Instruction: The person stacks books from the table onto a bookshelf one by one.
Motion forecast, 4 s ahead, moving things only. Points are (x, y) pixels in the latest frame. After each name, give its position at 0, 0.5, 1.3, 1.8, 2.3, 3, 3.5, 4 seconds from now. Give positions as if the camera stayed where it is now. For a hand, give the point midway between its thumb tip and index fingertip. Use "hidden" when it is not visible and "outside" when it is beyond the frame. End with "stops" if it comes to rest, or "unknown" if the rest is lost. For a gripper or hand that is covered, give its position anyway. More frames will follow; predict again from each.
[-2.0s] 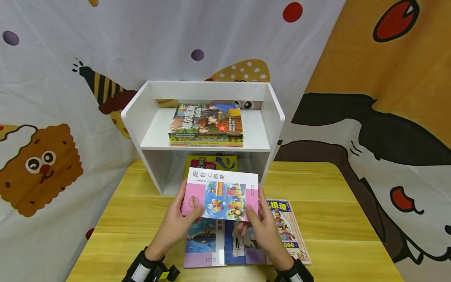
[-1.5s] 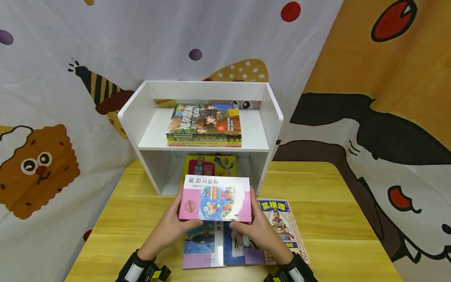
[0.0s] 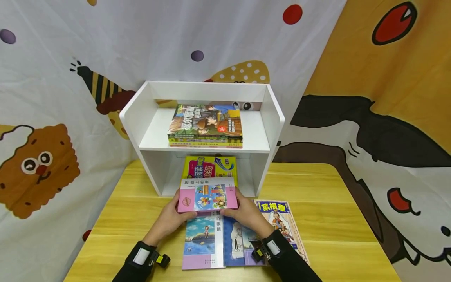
pink book with colorful balloon cover: (207, 194) (207, 192) (207, 186) (206, 183) (207, 179) stops
left hand: (191, 200) (189, 199) (191, 194) (190, 192) (190, 189) (190, 186) (190, 184) (187, 183)
right hand: (228, 199) (229, 200) (230, 191) (230, 189) (231, 185) (232, 181) stops

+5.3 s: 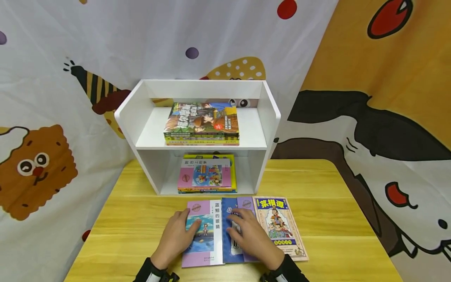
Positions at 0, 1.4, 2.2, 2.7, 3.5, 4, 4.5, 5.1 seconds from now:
lilac book with whale and sea cover: (204, 232) (200, 222) (212, 210) (222, 214) (215, 196) (220, 194) (220, 197) (216, 192)
left hand: (195, 215) (198, 198) (193, 195) (200, 198) (194, 195) (192, 193) (195, 200) (190, 198)
right hand: (229, 225) (227, 227) (231, 210) (240, 208) (254, 198) (256, 197) (251, 202) (246, 199)

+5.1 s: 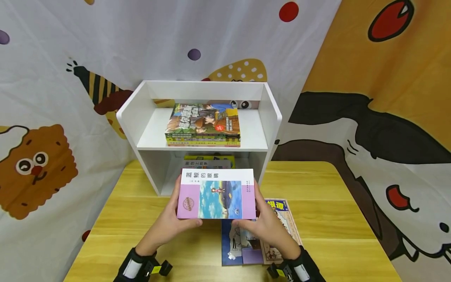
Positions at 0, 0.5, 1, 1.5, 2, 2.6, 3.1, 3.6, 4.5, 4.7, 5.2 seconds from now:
lilac book with whale and sea cover: (216, 193) (209, 173) (203, 154) (202, 143) (201, 136) (200, 128) (201, 122) (202, 119) stops
left hand: (191, 199) (180, 180) (174, 159) (173, 148) (174, 144) (175, 136) (178, 132) (181, 131) (182, 131) (179, 133) (171, 154)
right hand: (247, 200) (243, 180) (235, 158) (232, 147) (234, 143) (230, 135) (229, 131) (229, 129) (230, 128) (237, 130) (253, 153)

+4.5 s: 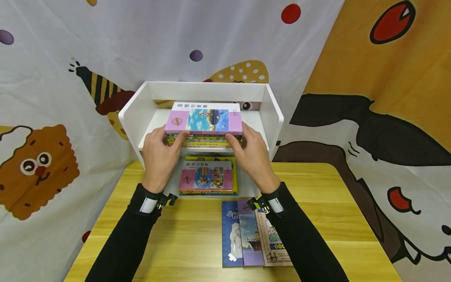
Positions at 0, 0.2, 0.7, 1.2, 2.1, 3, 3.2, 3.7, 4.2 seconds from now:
beige book with blue and yellow title: (272, 237) (272, 237) (272, 237) (272, 237) (272, 237) (279, 229) (280, 228) (272, 231) (258, 235)
left hand: (184, 132) (181, 133) (173, 155) (195, 183) (226, 223) (228, 224) (228, 223) (235, 213) (239, 205)
right hand: (232, 130) (239, 131) (254, 155) (263, 181) (290, 213) (288, 213) (291, 208) (277, 207) (260, 206)

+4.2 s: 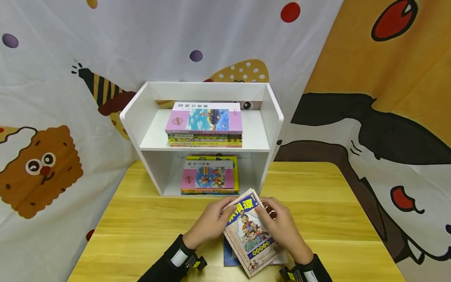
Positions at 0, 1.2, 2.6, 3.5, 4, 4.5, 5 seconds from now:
beige book with blue and yellow title: (252, 231) (243, 195) (223, 189) (209, 192) (210, 189) (208, 185) (207, 180)
left hand: (240, 204) (217, 193) (202, 196) (193, 196) (193, 194) (192, 193) (192, 190)
right hand: (261, 206) (273, 196) (251, 197) (231, 196) (230, 194) (229, 192) (229, 190)

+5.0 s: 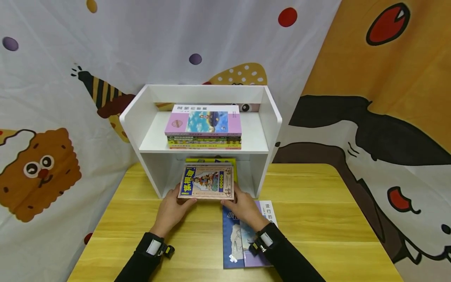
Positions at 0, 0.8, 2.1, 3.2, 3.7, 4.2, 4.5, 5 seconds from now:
lilac book with children on ship cover: (254, 235) (254, 235) (254, 235) (254, 235) (254, 235) (254, 235) (265, 233) (266, 232)
left hand: (191, 192) (192, 190) (192, 187) (197, 186) (214, 196) (237, 219) (242, 225) (245, 231)
right hand: (228, 192) (230, 190) (231, 184) (238, 190) (265, 198) (274, 212) (271, 215) (271, 215)

